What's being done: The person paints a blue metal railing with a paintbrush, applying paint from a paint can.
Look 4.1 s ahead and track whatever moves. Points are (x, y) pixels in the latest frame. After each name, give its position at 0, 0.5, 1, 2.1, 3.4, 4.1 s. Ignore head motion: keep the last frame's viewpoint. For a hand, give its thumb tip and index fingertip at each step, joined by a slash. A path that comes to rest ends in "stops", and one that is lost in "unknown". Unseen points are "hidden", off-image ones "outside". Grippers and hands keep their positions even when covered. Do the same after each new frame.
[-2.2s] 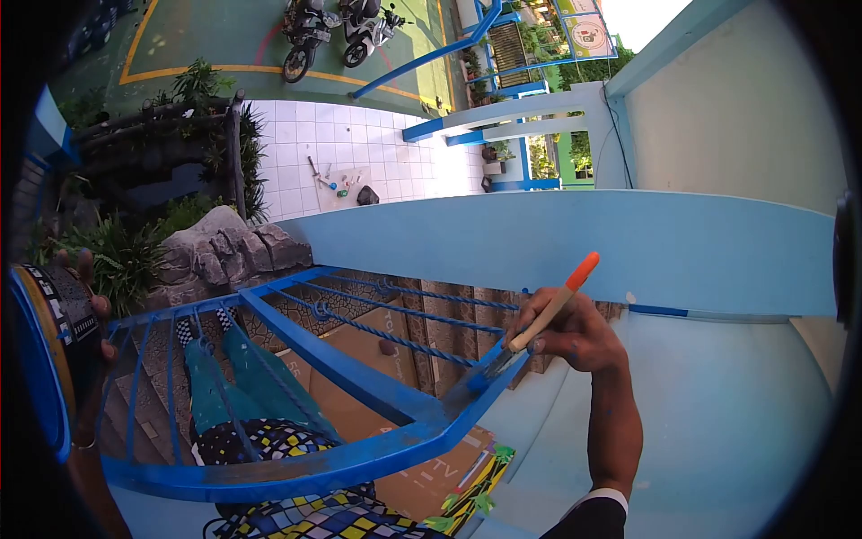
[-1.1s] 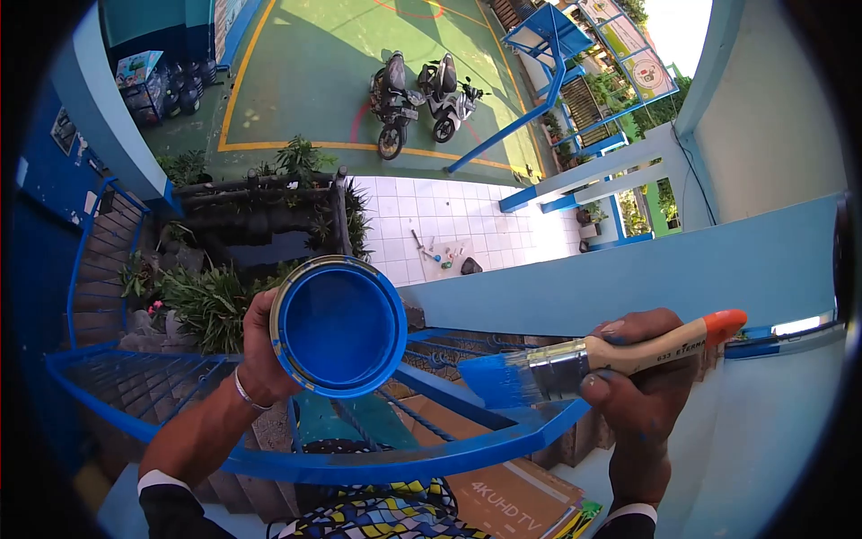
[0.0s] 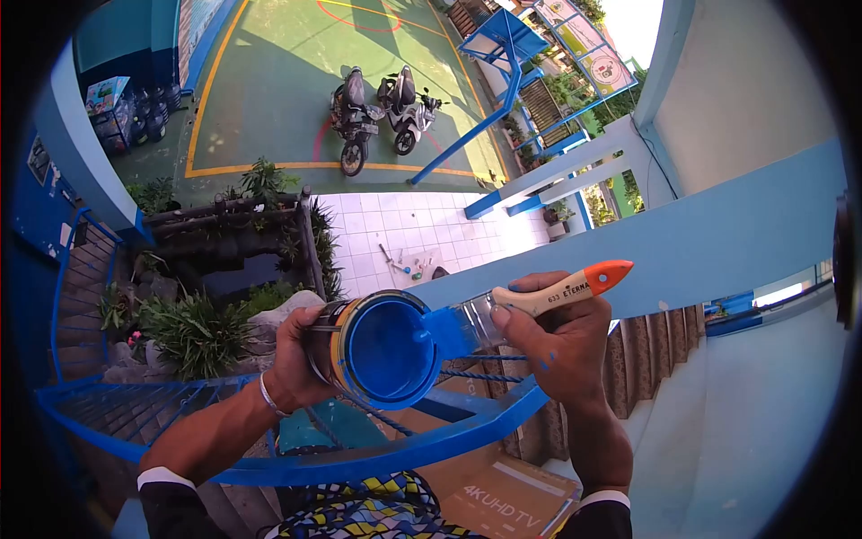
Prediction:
paintbrush with orange-tipped wooden handle: (519, 305) (529, 335) (526, 314) (543, 322) (552, 342) (521, 329)
open can of blue paint: (377, 349) (363, 342) (312, 336) (237, 323) (223, 317) (217, 320)
left hand: (319, 305)/(369, 305) (306, 293)/(354, 296) (271, 293)/(310, 293) (210, 299)/(260, 271) (199, 299)/(249, 269) (193, 303)/(242, 271)
right hand: (499, 311)/(508, 289) (519, 334)/(518, 325) (530, 335)/(531, 319) (541, 342)/(535, 328) (544, 362)/(536, 343) (516, 341)/(513, 329)

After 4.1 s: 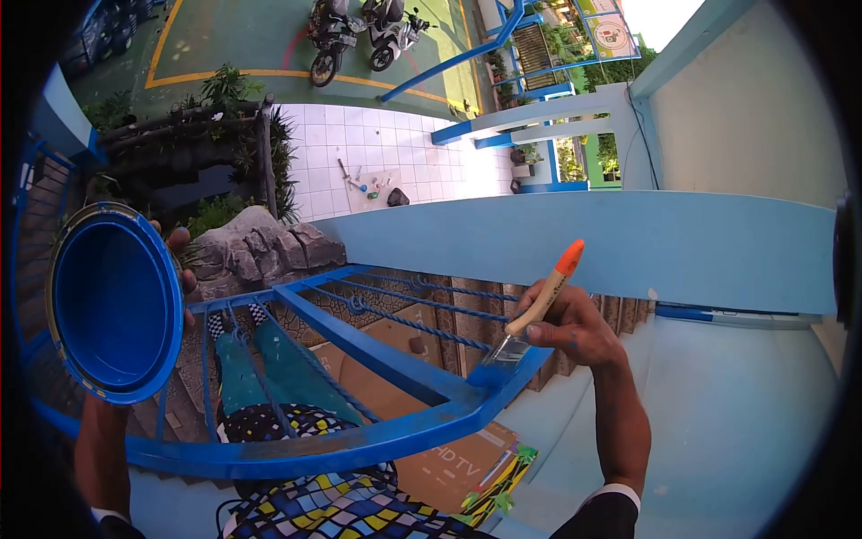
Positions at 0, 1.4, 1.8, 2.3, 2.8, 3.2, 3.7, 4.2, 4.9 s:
paintbrush with orange-tipped wooden handle: (529, 318) (523, 299) (526, 287) (474, 375) (476, 407) (455, 404) (465, 352) (375, 380) hidden
open can of blue paint: (117, 302) (97, 315) (93, 323) (84, 327) (83, 341) (85, 347) (93, 357) (90, 372) (152, 415)
left hand: (84, 283)/(149, 218) (68, 294)/(127, 232) (63, 300)/(120, 240) (58, 308)/(111, 246) (55, 318)/(104, 254) (55, 326)/(104, 261) (61, 338)/(112, 271) (57, 351)/(103, 286) (80, 390)/(121, 360)
right hand: (523, 334)/(516, 313) (505, 306)/(513, 304) (510, 306)/(519, 301) (473, 398)/(465, 368) (452, 432)/(448, 406) (447, 429)/(437, 409) (445, 370)/(460, 359) (383, 417)/(395, 398) unknown

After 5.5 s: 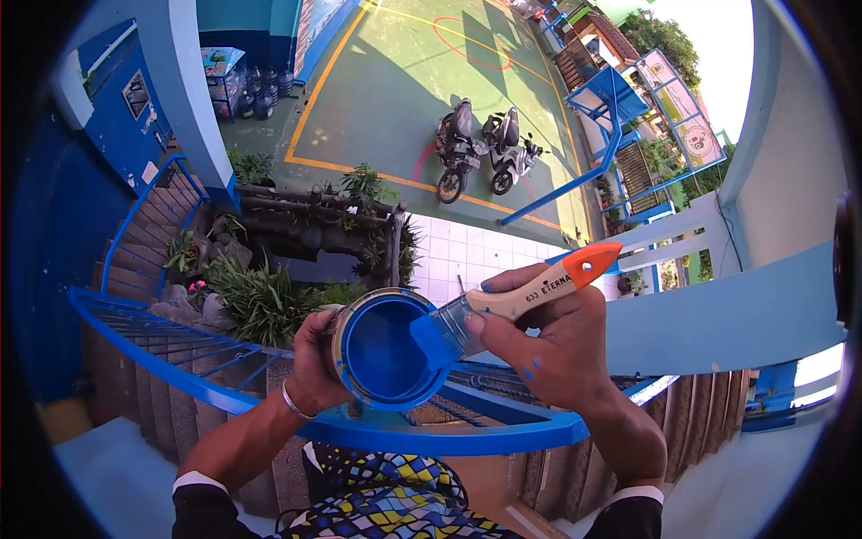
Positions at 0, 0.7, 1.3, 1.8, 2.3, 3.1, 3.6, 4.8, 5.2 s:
paintbrush with orange-tipped wooden handle: (509, 305) (551, 320) (557, 348) (374, 356) (496, 365) (349, 352) (438, 352) (320, 360) (269, 337)
open can of blue paint: (388, 349) (384, 331) (286, 320) (225, 330) (188, 324) (176, 331) (179, 330) (166, 341) (166, 348)
left hand: (326, 310)/(379, 307) (353, 288)/(398, 286) (267, 282)/(319, 266) (208, 299)/(259, 275) (180, 306)/(215, 273) (169, 314)/(199, 283) (176, 311)/(205, 282) (161, 329)/(185, 294) (157, 337)/(180, 301)
right hand: (476, 318)/(485, 288) (548, 316)/(545, 310) (554, 363)/(561, 362) (375, 381)/(387, 376) (487, 382)/(498, 381) (337, 364)/(348, 361) (434, 369)/(445, 365) (332, 380)/(317, 377) (267, 353)/(263, 343)

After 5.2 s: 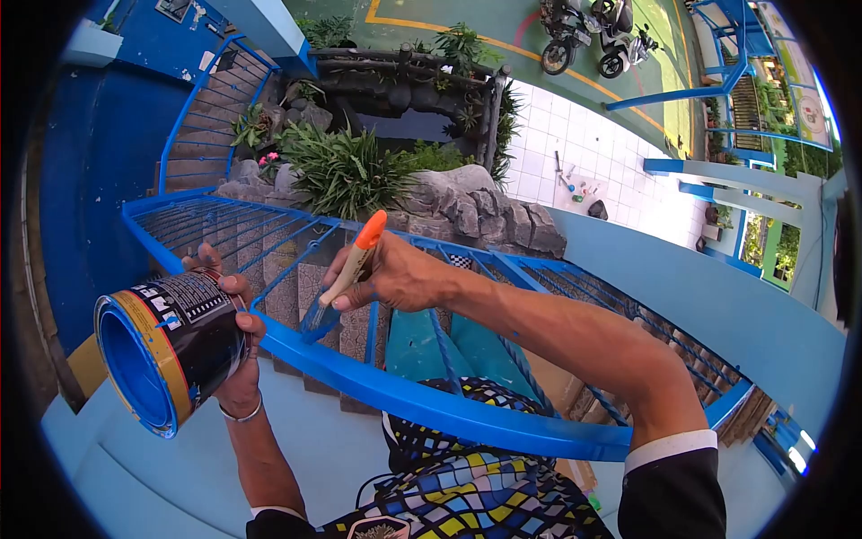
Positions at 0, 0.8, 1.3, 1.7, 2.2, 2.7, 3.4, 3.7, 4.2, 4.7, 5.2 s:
paintbrush with orange-tipped wooden handle: (342, 283) (324, 286) (462, 328) (344, 295) (621, 366) hidden hidden hidden hidden (571, 353) (682, 369)
open can of blue paint: (172, 348) (173, 362) (173, 365) (175, 363) (177, 361) (268, 377) (396, 434) (395, 390) (323, 383) (203, 360) (220, 353)
left hand: (156, 334)/(184, 254) (159, 346)/(183, 269) (159, 349)/(181, 272) unknown
right hand: (339, 318)/(332, 291) (319, 314)/(324, 305) (459, 375)/(466, 358) (331, 318)/(342, 310) (622, 404)/(611, 386) unknown

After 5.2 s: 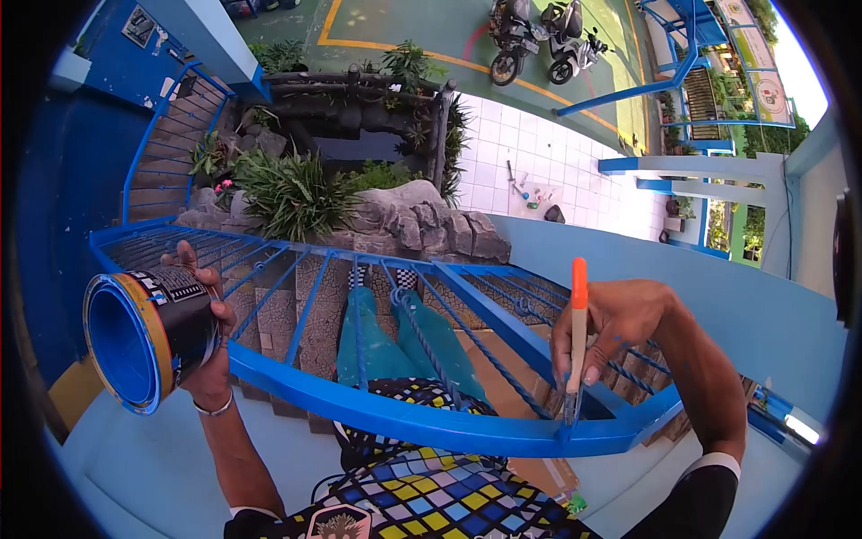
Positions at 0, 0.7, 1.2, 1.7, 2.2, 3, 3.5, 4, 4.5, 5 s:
paintbrush with orange-tipped wooden handle: (576, 350) (367, 325) (355, 325) (245, 290) (267, 294) (493, 353) (673, 366) (605, 343) (615, 343) (595, 337)
open can of blue paint: (151, 334) (142, 351) (137, 348) (132, 354) (133, 360) (129, 355) (148, 336) (162, 362) (176, 377) (173, 383)
left hand: (138, 326)/(166, 253) (131, 344)/(149, 273) (125, 344)/(143, 273) (122, 347)/(137, 284) (125, 351)/(135, 292) (121, 350)/(134, 287) (121, 325)/(142, 258) (125, 346)/(149, 279) (139, 371)/(163, 291) (147, 380)/(171, 285)
right hand: (586, 390)/(554, 371) (365, 366)/(346, 344) (370, 365)/(349, 353) (241, 318)/(235, 300) (269, 323)/(259, 311) (491, 395)/(465, 382) (671, 396)/(650, 381) (604, 362)/(594, 346) (612, 365)/(603, 348) (594, 354)/(582, 341)

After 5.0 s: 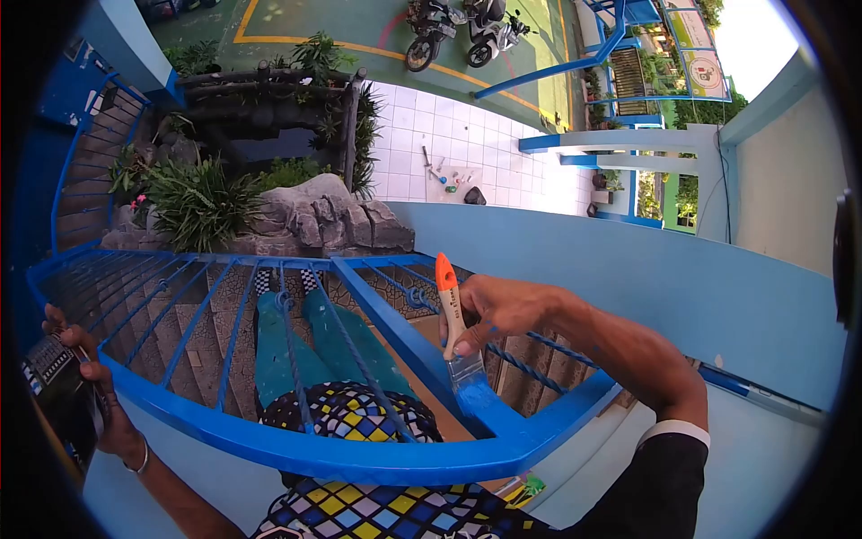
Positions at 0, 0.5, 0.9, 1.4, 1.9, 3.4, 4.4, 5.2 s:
paintbrush with orange-tipped wooden handle: (458, 336) (431, 318) (442, 311) (372, 263) (433, 297) hidden (498, 250) (384, 263)
open can of blue paint: (62, 404) (62, 406) (60, 410) (61, 411) (62, 418) (206, 373) (77, 352) hidden
right hand: (455, 358)/(444, 341) (434, 348)/(425, 333) (442, 332)/(432, 319) (368, 277)/(369, 267) (426, 312)/(422, 301) unknown

